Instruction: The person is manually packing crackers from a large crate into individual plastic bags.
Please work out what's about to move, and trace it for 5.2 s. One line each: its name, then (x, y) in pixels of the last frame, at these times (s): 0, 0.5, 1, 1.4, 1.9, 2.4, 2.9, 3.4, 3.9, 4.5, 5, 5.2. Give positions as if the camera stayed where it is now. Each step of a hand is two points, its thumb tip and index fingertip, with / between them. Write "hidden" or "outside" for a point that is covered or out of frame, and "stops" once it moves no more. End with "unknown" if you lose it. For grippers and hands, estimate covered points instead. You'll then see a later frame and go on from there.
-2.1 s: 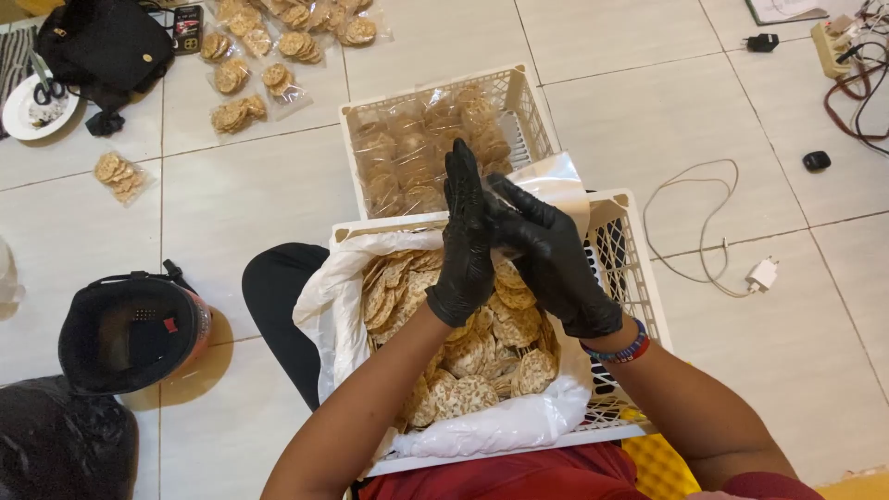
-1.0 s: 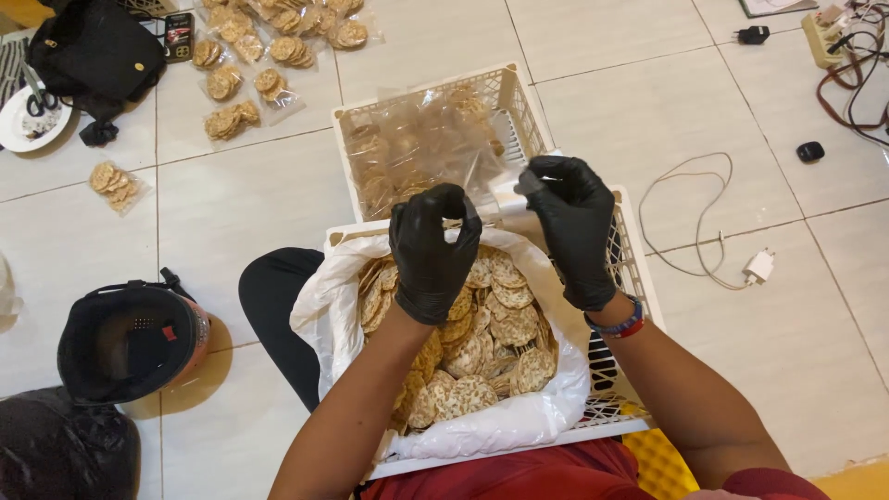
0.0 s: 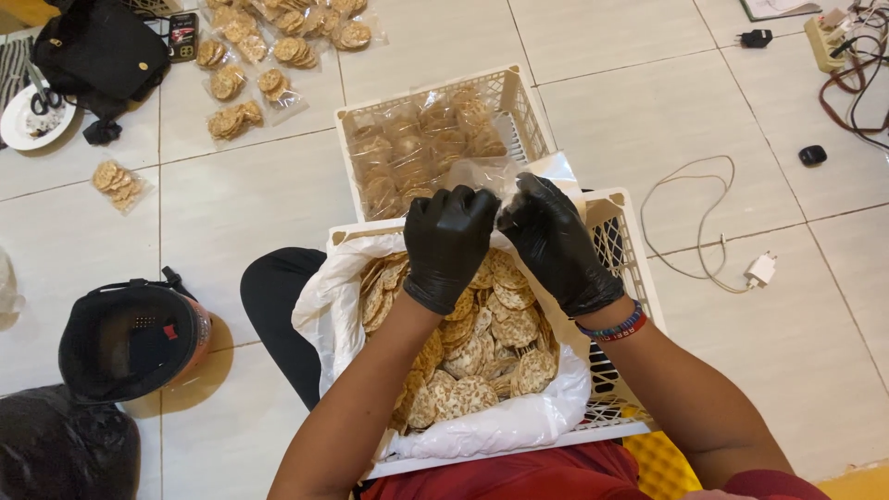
clear plastic bag: (486, 178) (494, 188) (509, 204) (514, 206) (514, 209) (503, 191) (486, 206) (498, 220) (496, 239) (501, 243) (488, 229) (480, 224)
left hand: (490, 200)/(481, 210) (491, 198)/(480, 205) (510, 218)/(497, 220) (510, 208)/(502, 211) (489, 201)/(502, 213) (499, 205)/(494, 193) (477, 191)/(472, 178) (483, 205)/(479, 192) (476, 212)/(485, 214) (485, 219)/(500, 229) (459, 193)/(472, 206) (455, 193)/(466, 200)
right hand: (528, 189)/(524, 185) (537, 188)/(533, 191) (540, 189)/(543, 195) (539, 187)/(539, 194) (538, 179)/(535, 184) (515, 188)/(517, 196) (506, 198)/(497, 210) (504, 194)/(499, 208) (497, 195)/(496, 213) (491, 200)/(487, 216) (497, 204)/(494, 186) (483, 225)/(495, 193)

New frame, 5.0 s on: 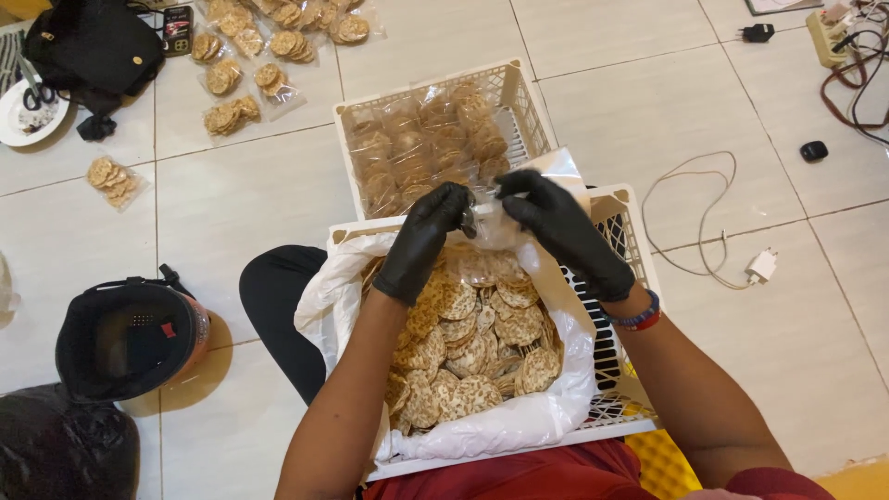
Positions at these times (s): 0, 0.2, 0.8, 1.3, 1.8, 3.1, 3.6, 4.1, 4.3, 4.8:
clear plastic bag: (492, 226) (484, 221) (480, 229) (478, 257) (481, 271) (508, 298) (484, 290) (481, 304) (481, 307) (492, 316)
left hand: (462, 190)/(475, 203) (459, 190)/(470, 197) (463, 225)/(462, 188) (482, 244)/(484, 214) (485, 233)/(484, 215) (496, 237)/(517, 236) (484, 222)/(492, 222) (469, 215)/(486, 220) (478, 222)/(493, 223) (487, 230)/(500, 239)
right hand: (502, 201)/(498, 183) (487, 222)/(499, 190) (489, 223)/(500, 203) (494, 242)/(495, 224) (489, 258)/(494, 237) (508, 258)/(505, 240) (508, 224)/(508, 211) (504, 275)/(501, 275) (509, 275)/(509, 277) (506, 294)/(502, 284)

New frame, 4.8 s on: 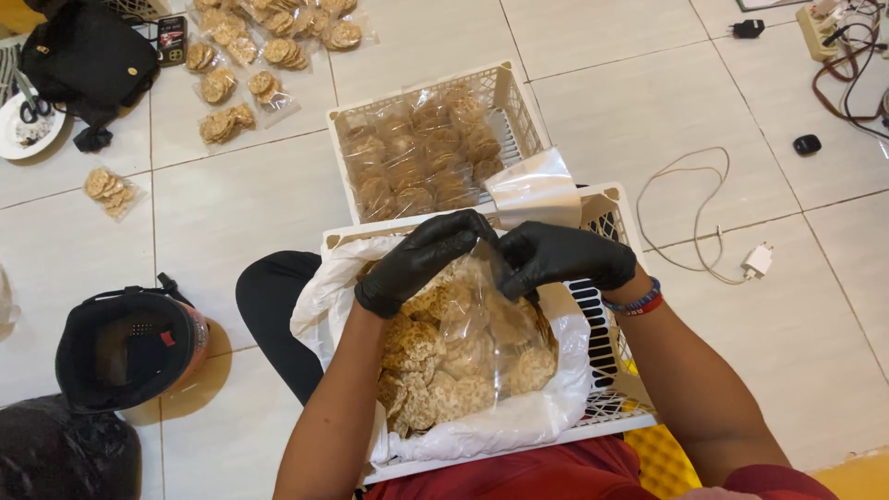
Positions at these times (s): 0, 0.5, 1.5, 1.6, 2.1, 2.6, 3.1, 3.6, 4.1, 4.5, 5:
clear plastic bag: (486, 317) (488, 321) (508, 327) (502, 317) (479, 327) (479, 320) (480, 332) (468, 329) (460, 329) (471, 323) (475, 329)
left hand: (479, 232)/(492, 240) (484, 246)/(489, 240) (471, 251)/(488, 257) (475, 240)/(491, 240) (479, 263)/(483, 249) (480, 245)/(486, 243) (490, 254)/(494, 251) (492, 251)/(486, 248) (496, 248)/(506, 224) (480, 228)/(497, 224) (489, 250)/(499, 225)
right hand: (501, 295)/(497, 285) (523, 287)/(522, 270) (508, 243)/(512, 251) (504, 252)/(505, 261) (510, 287)/(509, 276) (509, 289)/(516, 287) (492, 294)/(502, 293) (494, 297)/(496, 295) (494, 302)/(491, 299) (512, 273)/(507, 275) (494, 282)/(500, 292)

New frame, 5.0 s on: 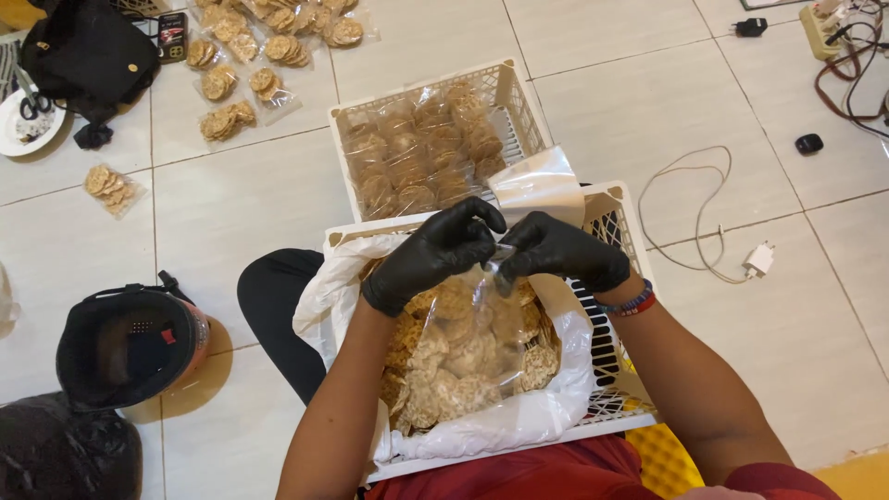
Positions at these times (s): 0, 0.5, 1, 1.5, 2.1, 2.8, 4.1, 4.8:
clear plastic bag: (479, 326) (490, 328) (496, 320) (484, 329) (489, 329) (487, 323) (484, 325) (507, 332)
left hand: (494, 247)/(504, 222) (493, 249)/(506, 221) (493, 245)/(502, 242) (494, 250)/(494, 256) (493, 248)/(498, 255) (493, 250)/(491, 260) (498, 257)/(495, 263) (493, 277)/(503, 276)
right hand: (498, 280)/(504, 290) (494, 290)/(499, 301) (519, 259)/(520, 273) (499, 277)/(501, 281) (488, 289)/(484, 289) (510, 274)/(507, 278) (497, 275)/(512, 289) (506, 303)/(509, 301)

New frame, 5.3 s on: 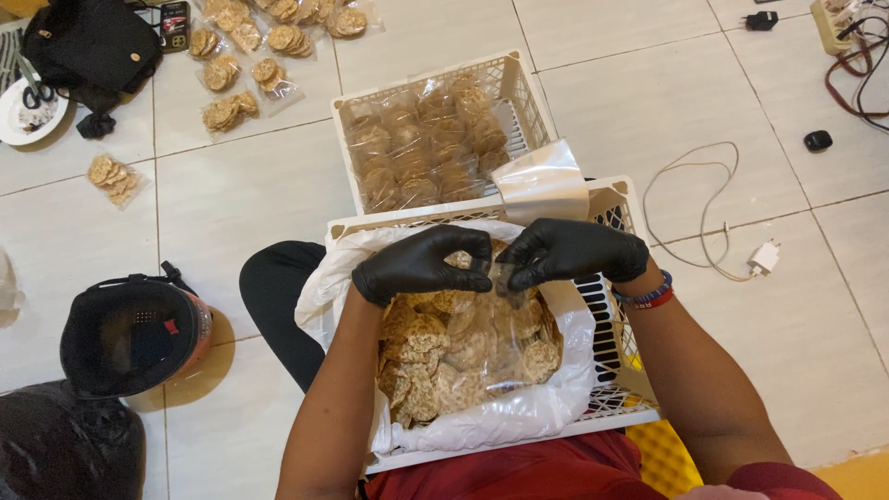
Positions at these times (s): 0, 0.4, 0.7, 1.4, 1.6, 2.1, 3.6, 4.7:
clear plastic bag: (511, 331) (518, 325) (500, 331) (478, 324) (478, 318) (509, 321) (501, 312) (474, 239)
left hand: (492, 288)/(501, 266) (492, 285)/(503, 278) (498, 288)/(496, 277) (497, 260)/(499, 250) (490, 259)/(488, 248) (484, 244)/(497, 242) (484, 234)/(494, 234) (502, 281)/(495, 186)
right hand: (501, 297)/(501, 296) (519, 282)/(518, 284) (515, 302)/(513, 292) (508, 288)/(507, 286) (509, 277)/(505, 275) (528, 273)/(528, 270) (503, 293)/(503, 288) (480, 274)/(479, 270)

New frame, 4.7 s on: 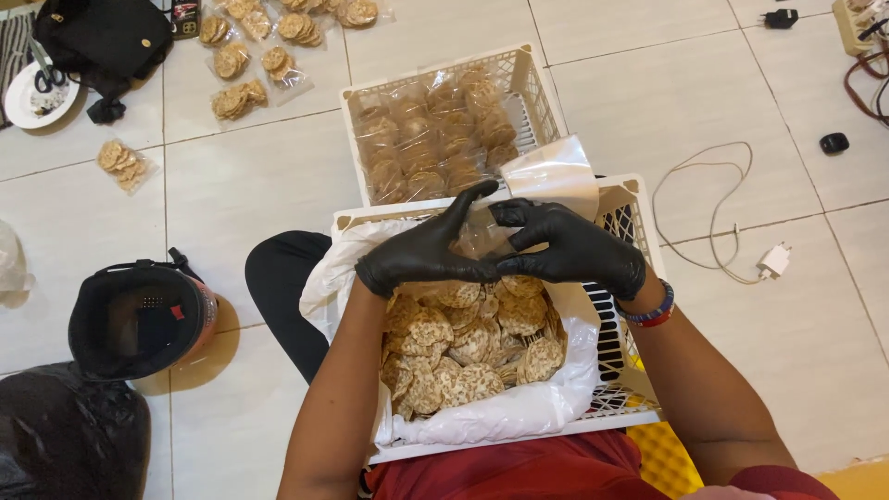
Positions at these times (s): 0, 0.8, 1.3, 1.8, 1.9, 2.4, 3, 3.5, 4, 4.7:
clear plastic bag: (482, 233) (497, 214) (477, 214) (480, 245) (478, 243) (465, 253) (432, 237) (415, 255) (406, 244) (428, 234)
small stack of round crackers: hidden hidden hidden hidden hidden hidden (487, 253) (481, 257) (487, 260) (502, 284)
left hand: (509, 276)/(505, 180) (494, 277)/(503, 199) (513, 258)/(481, 142) (497, 297)/(478, 187) (487, 289)/(465, 192) (480, 283)/(470, 206) (444, 261)/(427, 182) (431, 248)/(444, 194) (427, 249)/(422, 197) (450, 256)/(406, 161)
right hand: (487, 269)/(486, 264) (541, 202)/(528, 191) (472, 265)/(462, 237) (463, 314)/(451, 295) (459, 307)/(454, 284) (458, 298)/(464, 274) (498, 255)/(491, 225) (497, 258)/(493, 241) (505, 260)/(503, 243) (515, 270)/(504, 272)

